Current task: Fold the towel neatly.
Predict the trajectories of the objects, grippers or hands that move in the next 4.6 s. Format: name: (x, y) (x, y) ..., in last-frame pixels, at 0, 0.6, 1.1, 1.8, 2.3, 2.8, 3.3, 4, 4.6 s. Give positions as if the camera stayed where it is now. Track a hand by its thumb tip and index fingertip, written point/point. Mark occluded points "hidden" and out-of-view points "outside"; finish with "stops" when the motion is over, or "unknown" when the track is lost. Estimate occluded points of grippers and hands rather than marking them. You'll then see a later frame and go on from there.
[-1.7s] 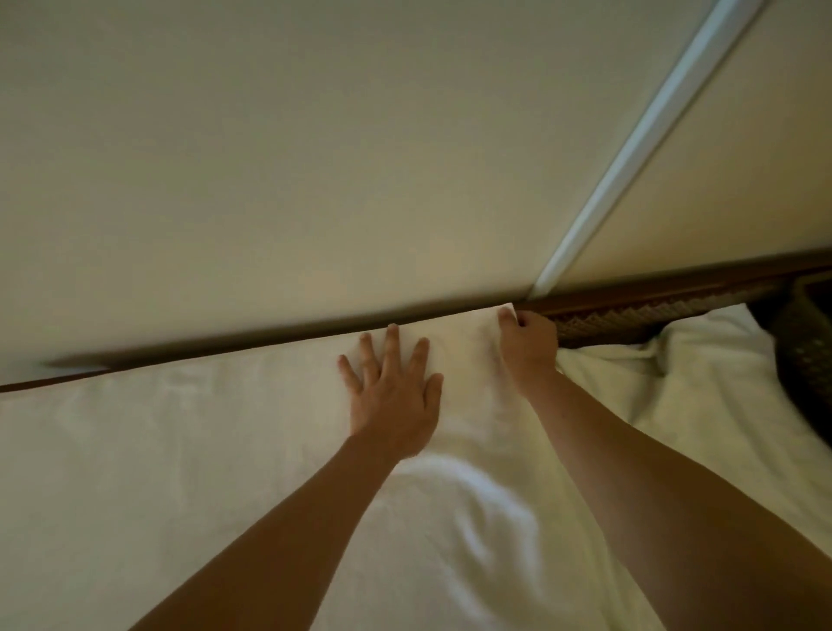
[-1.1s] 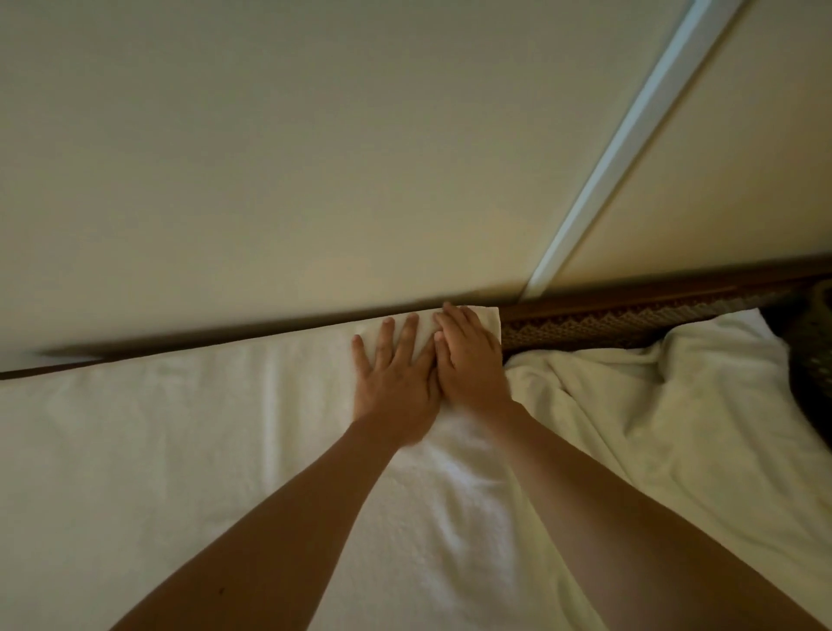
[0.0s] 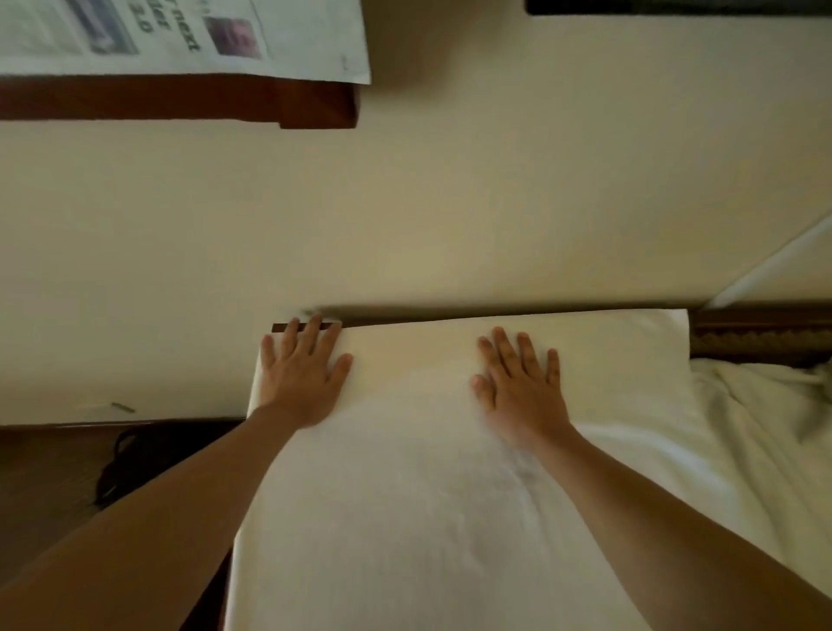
white hotel towel with gold lettering: (474, 501) (466, 600) outside outside (608, 561) (580, 508) (572, 491) stops
left hand: (343, 352)/(334, 320) (277, 391)/(260, 384) (207, 357)/(206, 360) (407, 315)/(411, 307) (716, 343)/(689, 339) (487, 331)/(468, 310) (465, 331)/(438, 336) (458, 338)/(435, 346) (454, 346)/(443, 370)
right hand: (481, 374)/(487, 336) (202, 514)/(265, 547) (154, 530)/(154, 554) (485, 462)/(478, 530) (728, 453)/(704, 468) (660, 334)/(663, 356) (642, 330)/(652, 353) (653, 319)/(657, 333) (656, 330)/(666, 345)

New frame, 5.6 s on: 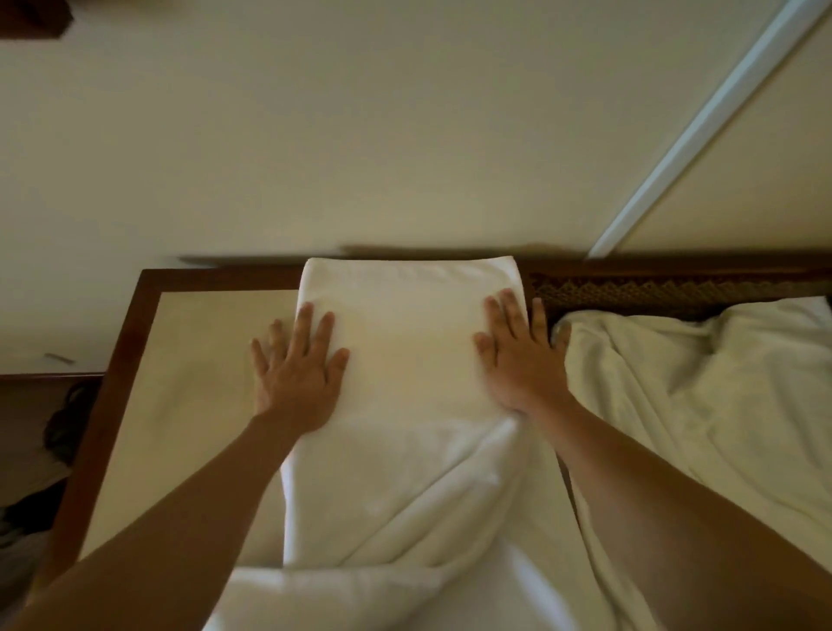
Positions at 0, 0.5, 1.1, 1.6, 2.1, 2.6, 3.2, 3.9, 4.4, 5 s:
white hotel towel with gold lettering: (410, 475) (404, 531) outside outside outside (439, 622) outside (436, 619) (436, 579) (444, 566)
left hand: (340, 351)/(325, 316) (247, 577)/(278, 552) outside outside outside outside outside outside outside (290, 603)/outside
right hand: (485, 333)/(495, 297) (480, 449)/(504, 411) outside outside outside outside outside outside outside (581, 598)/outside

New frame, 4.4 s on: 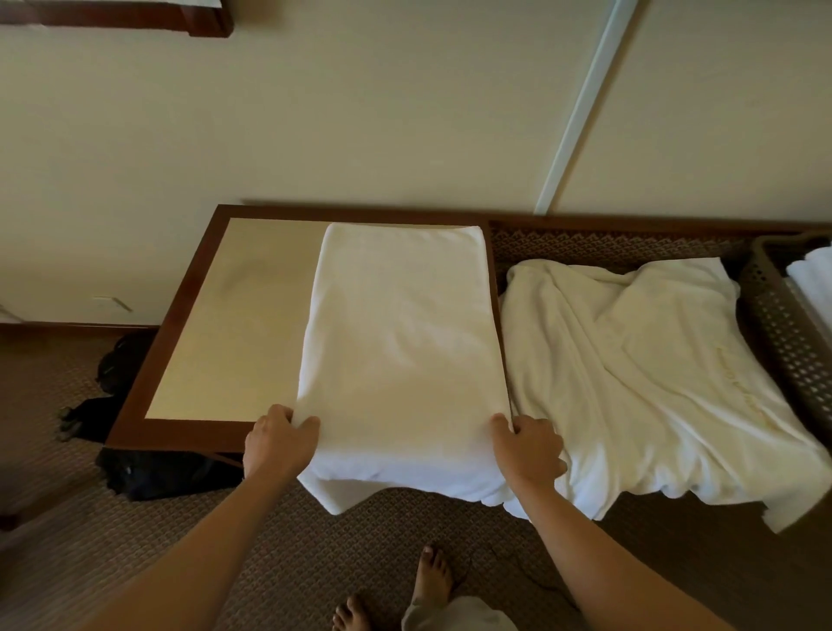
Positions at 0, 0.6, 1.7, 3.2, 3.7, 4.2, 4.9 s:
white hotel towel with gold lettering: (403, 367) (409, 360) (389, 353) (386, 309) (381, 297) (383, 299) (374, 332)
left hand: (310, 415)/(297, 424) (310, 373)/(311, 407) (293, 343)/(284, 342) (352, 236)/(336, 217) (349, 204)/(335, 212) (334, 188)/(328, 202) (322, 351)/(312, 328)
right hand: (502, 414)/(503, 440) (495, 381)/(503, 410) (484, 356)/(491, 359) (436, 234)/(451, 214) (427, 205)/(440, 215) (460, 194)/(460, 200) (437, 334)/(448, 304)

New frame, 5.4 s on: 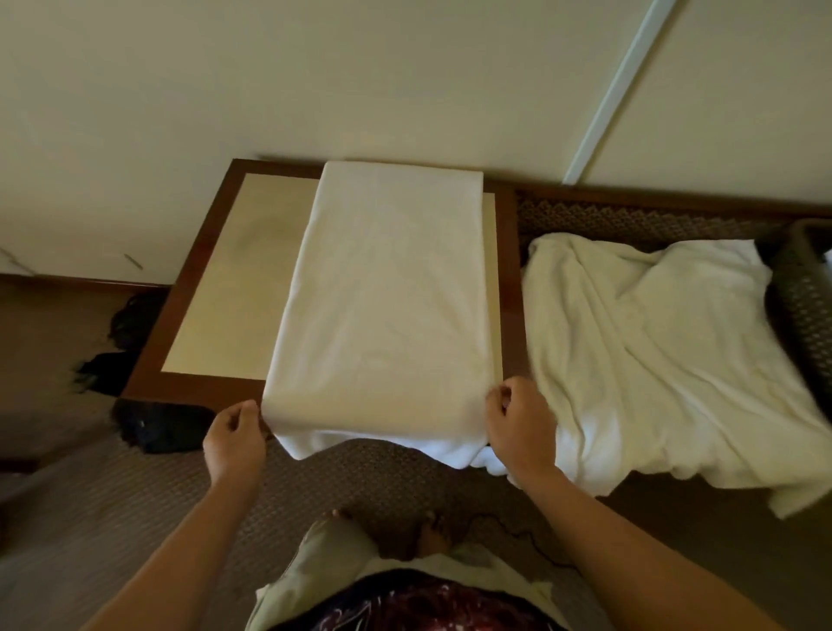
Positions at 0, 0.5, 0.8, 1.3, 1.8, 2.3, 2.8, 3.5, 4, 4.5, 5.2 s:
white hotel towel with gold lettering: (387, 319) (383, 330) (383, 331) (383, 321) (388, 324) (377, 335) (364, 358) (330, 353) (341, 303) (376, 261) (380, 252)
left hand: (248, 402)/(255, 402) (268, 411)/(279, 419) (265, 411)/(263, 413) (268, 416)/(263, 416) (283, 438)/(281, 434) (261, 442)/(266, 437) (248, 460)/(242, 435) (212, 438)/(221, 433) (229, 336)/(244, 350) (295, 241)/(291, 254) (360, 249)/(364, 227)
right hand: (496, 391)/(499, 403) (482, 420)/(480, 435) (504, 426)/(493, 436) (497, 430)/(494, 435) (470, 446)/(473, 433) (450, 455)/(452, 440) (459, 476)/(482, 468) (451, 480)/(438, 460) (442, 375)/(437, 384) (450, 260)/(460, 282) (393, 256)/(403, 227)

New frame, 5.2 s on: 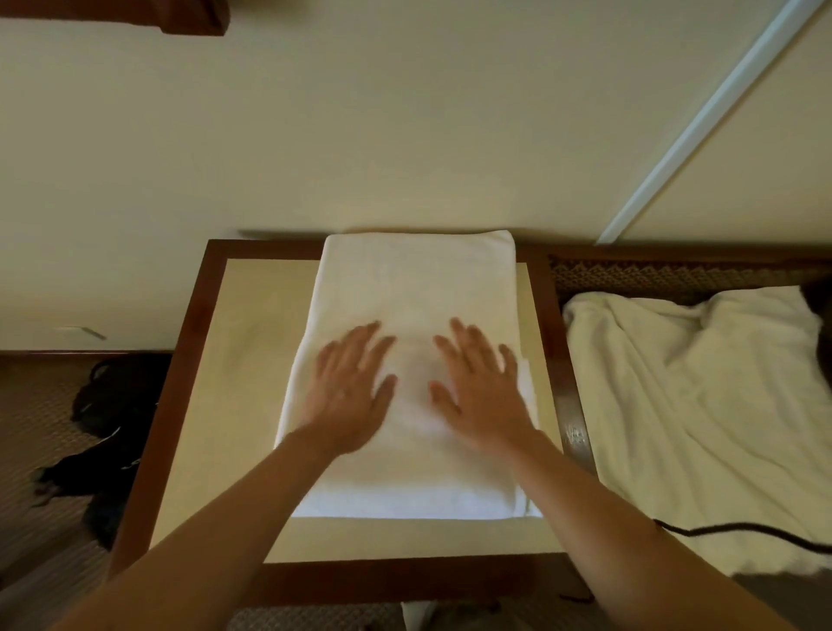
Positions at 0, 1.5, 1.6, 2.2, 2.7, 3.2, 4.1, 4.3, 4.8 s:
white hotel towel with gold lettering: (413, 375) (407, 469) (407, 483) outside (380, 528) (400, 431) (338, 387) (334, 390) (330, 401)
left hand: (389, 375)/(389, 340) outside/(306, 576) outside/(290, 586) outside (217, 437)/(213, 408) (308, 345)/(289, 328) (279, 375)/(253, 377) (272, 371)/(247, 372) (284, 371)/(238, 364)
right hand: (432, 381)/(438, 337) outside/(485, 549) outside/(493, 573) outside (529, 477)/(531, 451) (506, 375)/(513, 372) (413, 456)/(423, 473) (402, 377)/(420, 421) (381, 396)/(398, 413)

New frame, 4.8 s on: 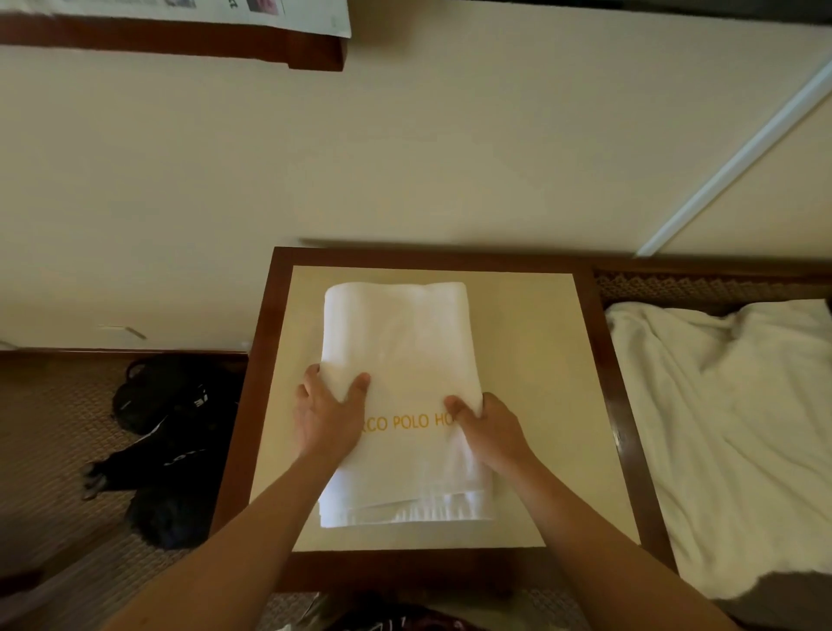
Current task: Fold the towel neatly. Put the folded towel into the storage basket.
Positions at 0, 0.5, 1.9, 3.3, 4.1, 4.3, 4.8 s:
white hotel towel with gold lettering: (403, 401) (398, 403) (383, 430) outside outside outside outside
left hand: (364, 372)/(316, 365) (347, 400)/(317, 386) (345, 385)/(320, 371) outside outside outside outside
right hand: (451, 397)/(465, 413) (450, 400)/(468, 424) (410, 419)/(430, 431) outside outside outside outside

